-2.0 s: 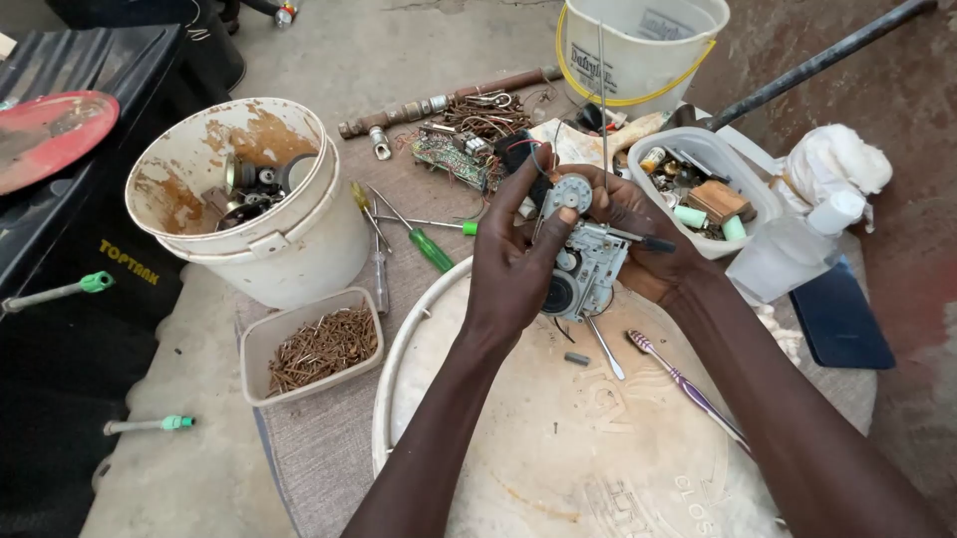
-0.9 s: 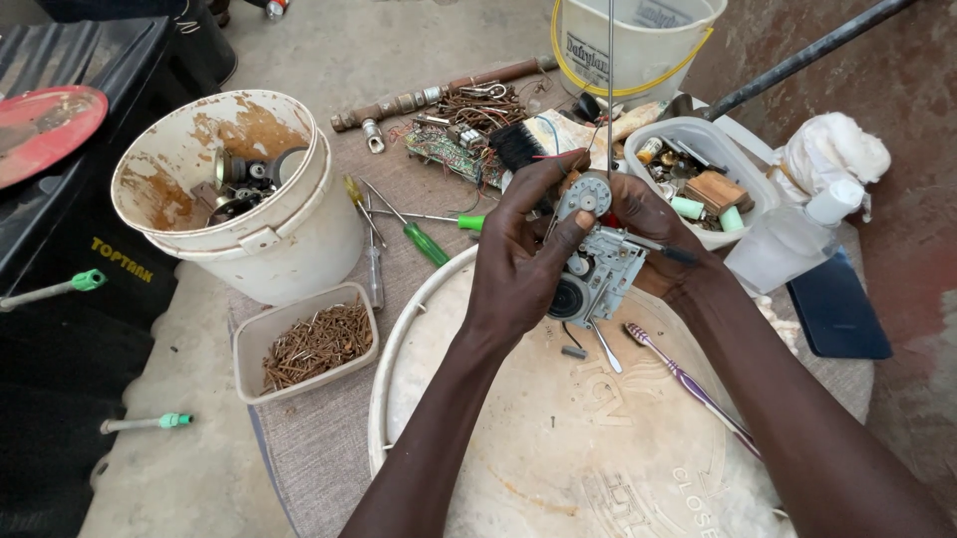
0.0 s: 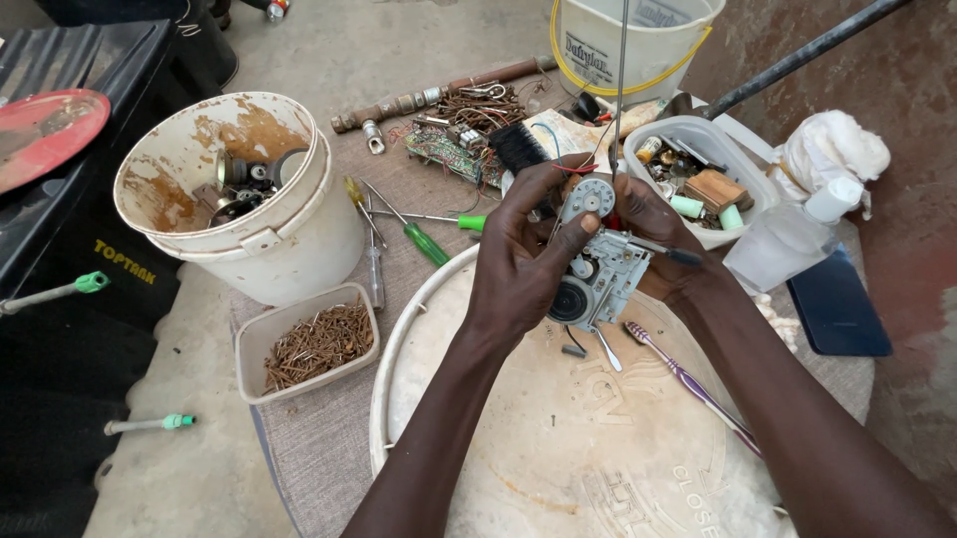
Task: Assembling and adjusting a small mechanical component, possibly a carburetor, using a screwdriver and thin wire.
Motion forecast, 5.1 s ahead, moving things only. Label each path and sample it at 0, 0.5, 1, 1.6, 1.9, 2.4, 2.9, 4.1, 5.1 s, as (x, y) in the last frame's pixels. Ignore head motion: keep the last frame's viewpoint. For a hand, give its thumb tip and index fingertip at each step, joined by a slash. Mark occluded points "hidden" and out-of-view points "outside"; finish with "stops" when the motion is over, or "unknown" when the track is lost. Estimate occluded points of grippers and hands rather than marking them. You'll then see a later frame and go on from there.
small grey metal mechanism with motor and wires: (598, 263) (598, 264) (594, 262) (567, 243) (534, 221) (532, 224) (519, 218) (525, 244) (532, 230)
long red-handled screwdriver: (618, 127) (620, 128) (620, 130) (626, 134) (606, 164) (590, 165) (662, 199) (635, 207) (579, 167)
left hand: (599, 214)/(586, 150) (600, 215)/(587, 151) (596, 214)/(580, 150) (565, 207)/(533, 139) (534, 202)/(508, 144) (535, 208)/(517, 157) (504, 193)/(473, 159) (519, 215)/(495, 170) (534, 208)/(523, 173)
right hand: (622, 173)/(577, 203) (623, 172)/(570, 203) (616, 178)/(563, 204) (624, 145)/(572, 167) (588, 177)/(559, 177) (569, 203)/(563, 173) (652, 195)/(622, 214) (575, 223)/(579, 216) (528, 206)/(533, 188)

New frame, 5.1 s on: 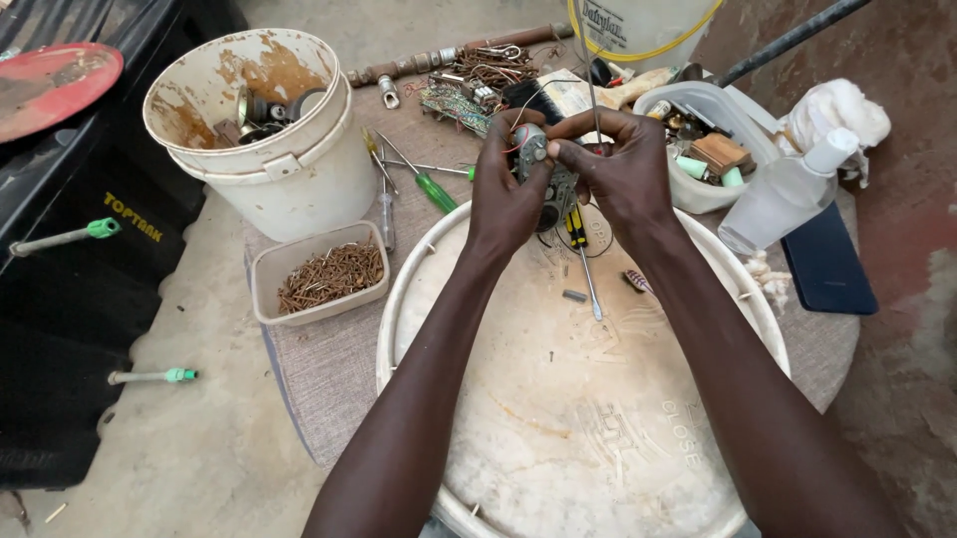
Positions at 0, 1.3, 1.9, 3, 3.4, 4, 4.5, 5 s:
small grey metal mechanism with motor and wires: (546, 173) (544, 171) (553, 170) (542, 156) stops
right hand: (543, 147)/(549, 130) (541, 150)/(546, 132) (552, 146)/(556, 137) (558, 147)/(560, 145) (561, 142)/(557, 149) (551, 143)/(546, 154) (555, 143)/(559, 156) (559, 140)/(555, 153)

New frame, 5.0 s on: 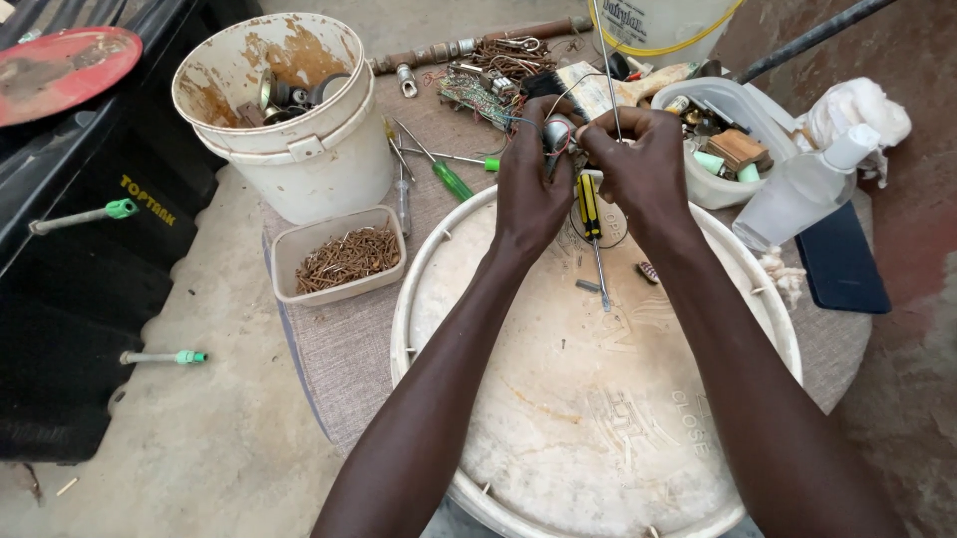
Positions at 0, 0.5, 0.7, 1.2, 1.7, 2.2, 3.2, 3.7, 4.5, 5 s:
small grey metal mechanism with motor and wires: (562, 145) (561, 144) (554, 145) (563, 149) (546, 163) stops
long red-handled screwdriver: (613, 102) (615, 100) (604, 100) (631, 99) (552, 282) (545, 294) (601, 126) (607, 116) (592, 142) (694, 180)
left hand: (563, 156)/(570, 112) (561, 155)/(567, 111) (559, 149)/(561, 113) (559, 145)/(566, 109) (542, 143)/(533, 108) (544, 142)/(533, 107) (540, 120)/(555, 117) (561, 112)/(559, 111) (540, 102)/(539, 106) (539, 108)/(542, 112)
right hand: (582, 129)/(578, 143) (589, 129)/(575, 145) (565, 128)/(565, 139) (597, 131)/(595, 144) (553, 306)/(545, 303) (549, 316)/(547, 323) (555, 124)/(558, 131) (561, 115)/(566, 123) (595, 146)/(589, 160) (665, 211)/(663, 208)

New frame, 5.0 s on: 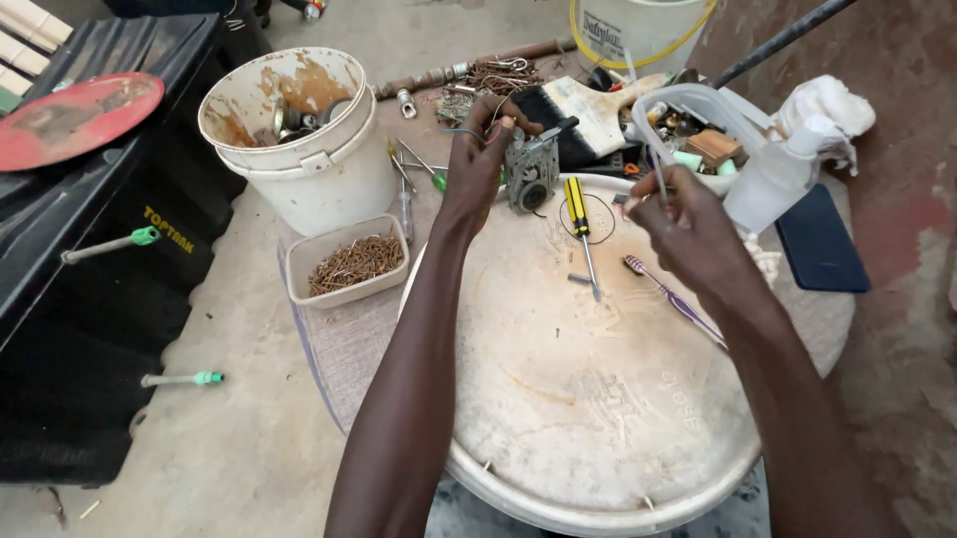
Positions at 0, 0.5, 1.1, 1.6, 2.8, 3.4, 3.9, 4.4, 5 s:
long red-handled screwdriver: (658, 172) (597, 186) (594, 184) (593, 189) (596, 198) (595, 199) (591, 184) (600, 176) (602, 178)
left hand: (516, 117)/(519, 120) (511, 117)/(517, 116) (511, 116)/(515, 122) (510, 118)/(516, 120) (503, 120)/(518, 113) (507, 121)/(522, 121) (507, 124)/(519, 107) (507, 127)/(512, 93) (505, 128)/(509, 98)
right hand: (634, 201)/(633, 200) (614, 213)/(611, 205) (613, 207)/(609, 198) (607, 207)/(598, 208) (616, 220)/(608, 223) (613, 220)/(602, 220) (616, 198)/(607, 202) (630, 198)/(639, 185) (624, 200)/(640, 182)

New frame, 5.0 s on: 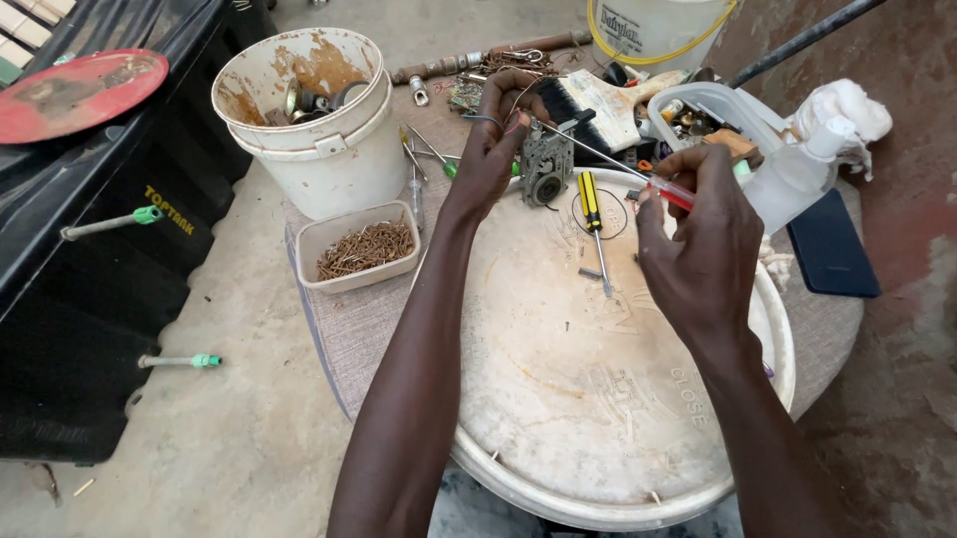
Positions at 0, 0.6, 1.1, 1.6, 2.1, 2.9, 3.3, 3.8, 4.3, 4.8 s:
small grey metal mechanism with motor and wires: (547, 160) (547, 159) (546, 159) (545, 160) (548, 160) (550, 162) (554, 166) (550, 167) (562, 168) (564, 172)
long red-handled screwdriver: (628, 169) (630, 162) (631, 159) (632, 155) (627, 164) (623, 190) (617, 201) (591, 216) (612, 225) (615, 222)
left hand: (528, 115)/(534, 85) (529, 115)/(528, 81) (528, 116)/(524, 75) (527, 113)/(527, 80) (527, 112)/(531, 87) (530, 104)/(550, 121) (532, 104)/(550, 121) (524, 107)/(545, 120) (547, 115)/(570, 128) (544, 117)/(566, 129)
right hand: (650, 193)/(667, 175) (659, 168)/(669, 167) (662, 166)/(669, 165) (662, 165)/(673, 172) (652, 170)/(663, 177) (650, 216)/(648, 208) (639, 219)/(636, 212) (612, 250)/(607, 230) (643, 240)/(599, 258) (635, 251)/(624, 227)

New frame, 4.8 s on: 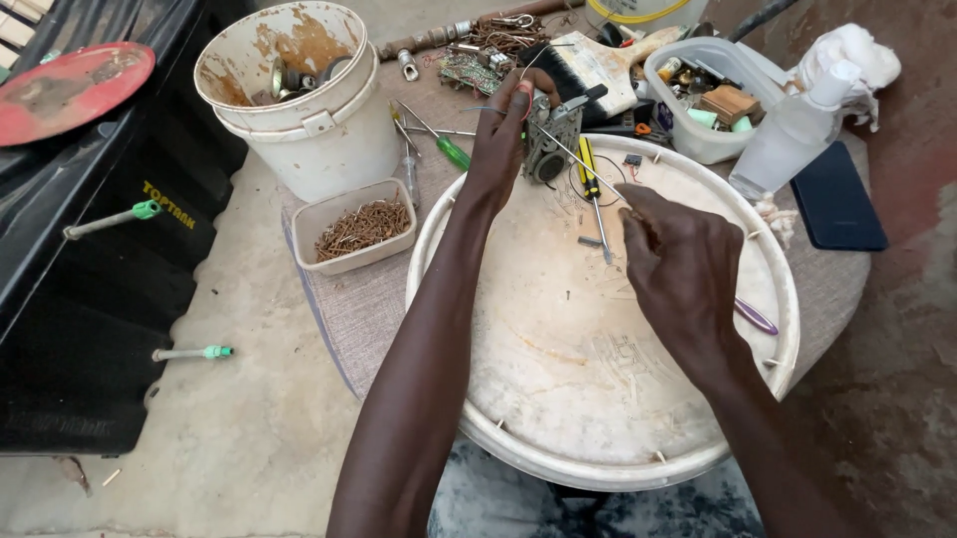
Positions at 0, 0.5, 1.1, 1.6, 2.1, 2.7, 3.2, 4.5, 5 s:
long red-handled screwdriver: (607, 185) (603, 190) (608, 180) (607, 177) (603, 179) (599, 160) (600, 161) (630, 173) (622, 169)
left hand: (529, 80)/(553, 92) (522, 81)/(543, 90) (530, 87)/(544, 81) (535, 136)/(541, 74) (530, 136)/(547, 87) (532, 135)/(547, 86) (529, 135)/(544, 84) (539, 105)/(547, 98) (541, 106)/(550, 95)
right hand: (628, 214)/(616, 190) (623, 210)/(628, 179) (630, 217)/(629, 190) (640, 206)/(626, 195) (624, 200)/(628, 186) (643, 179)/(664, 221) (634, 181)/(663, 204) (651, 197)/(651, 198) (643, 191)/(645, 194)

